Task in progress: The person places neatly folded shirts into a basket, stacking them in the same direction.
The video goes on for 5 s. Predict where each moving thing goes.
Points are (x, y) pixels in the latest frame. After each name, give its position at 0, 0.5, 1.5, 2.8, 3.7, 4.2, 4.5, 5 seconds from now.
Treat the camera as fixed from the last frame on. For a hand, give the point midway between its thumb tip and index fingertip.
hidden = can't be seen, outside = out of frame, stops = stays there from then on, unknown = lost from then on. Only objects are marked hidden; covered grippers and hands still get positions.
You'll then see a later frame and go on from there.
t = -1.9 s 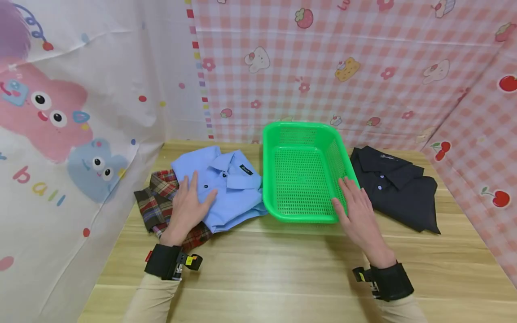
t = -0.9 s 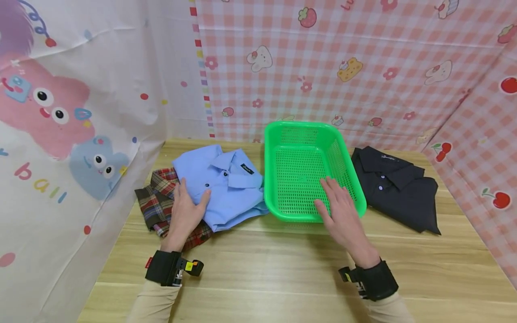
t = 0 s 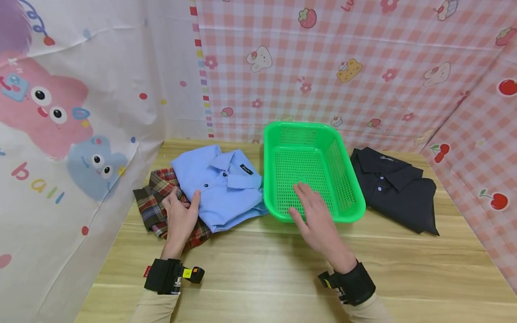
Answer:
light blue folded shirt: (220, 186) (220, 186) (219, 185) (212, 186) (201, 196) (200, 199) stops
left hand: (189, 186) (191, 190) (194, 189) (191, 175) (172, 190) (169, 197) (170, 200) (172, 204)
right hand: (289, 195) (277, 199) (261, 208) (249, 208) (243, 187) stops

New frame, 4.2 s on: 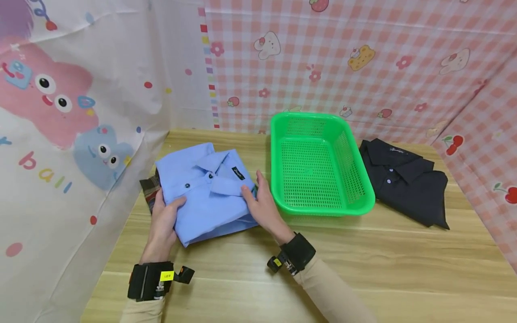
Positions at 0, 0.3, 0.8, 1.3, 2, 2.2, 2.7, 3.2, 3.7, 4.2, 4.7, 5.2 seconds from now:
light blue folded shirt: (206, 191) (206, 193) (206, 194) (207, 197) (207, 197) (207, 195) (210, 187) (215, 178) (226, 171) (247, 166) (262, 165) (273, 164)
left hand: (176, 189) (176, 192) (178, 196) (179, 199) (174, 194) unknown
right hand: (251, 177) (249, 176) (247, 178) (245, 180) (239, 179) (240, 176) (244, 170) (253, 162) (265, 156) (284, 155) (299, 155) (310, 156)

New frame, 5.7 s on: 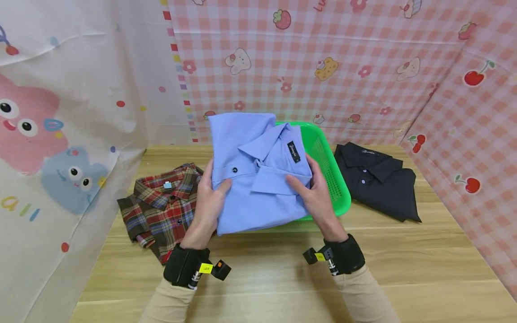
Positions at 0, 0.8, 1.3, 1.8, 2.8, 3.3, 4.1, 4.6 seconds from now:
light blue folded shirt: (258, 171) (269, 171) (277, 170) (285, 169) (294, 169) stops
left hand: (225, 165) (234, 163) (242, 162) (251, 160) (261, 158) stops
right hand: (292, 163) (302, 163) (309, 163) (318, 164) (327, 164) (325, 164) (323, 163) (321, 162)

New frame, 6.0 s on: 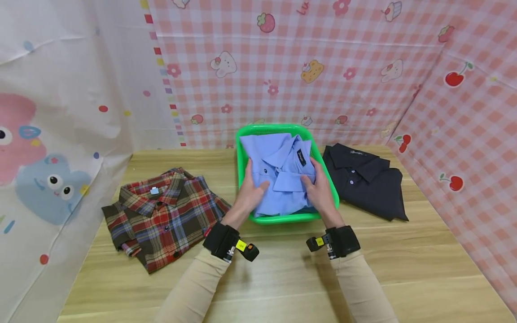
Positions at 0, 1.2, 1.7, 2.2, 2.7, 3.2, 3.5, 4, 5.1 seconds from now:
left hand: (257, 168) (258, 170) (255, 170) (252, 170) (248, 170) (238, 172) (232, 174) (223, 178) (212, 183)
right hand: (303, 164) (312, 168) (311, 168) (307, 169) (302, 170) (293, 173) (290, 173) (284, 173) (269, 175)

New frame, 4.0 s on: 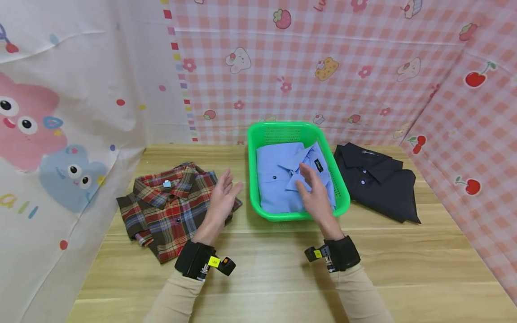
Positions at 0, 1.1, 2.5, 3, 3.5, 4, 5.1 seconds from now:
left hand: (235, 174) (224, 178) (204, 188) (193, 191) (184, 193) (176, 197) (141, 208)
right hand: (295, 171) (281, 173) (259, 176) (251, 178) (243, 179) (230, 183) (219, 191)

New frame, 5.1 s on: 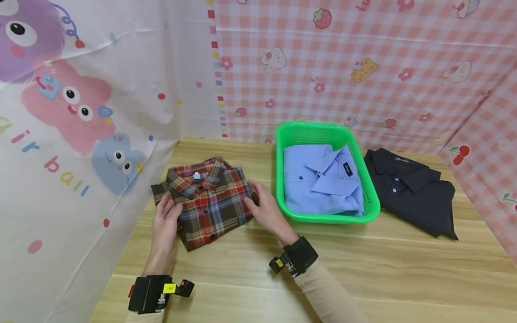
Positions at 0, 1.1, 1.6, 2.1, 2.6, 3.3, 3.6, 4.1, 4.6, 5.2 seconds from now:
red and brown plaid folded shirt: (204, 202) (204, 202) (206, 203) (209, 209) (211, 210) (214, 200) (215, 196) (220, 189) (228, 186) (239, 180)
left hand: (173, 197) (159, 209) (172, 207) (178, 208) (182, 207) (183, 198) (183, 195) (189, 189) (195, 185) (205, 179)
right hand: (246, 187) (251, 189) (250, 192) (243, 197) (245, 196) (249, 187) (249, 185) (257, 180) (266, 178) (276, 175)

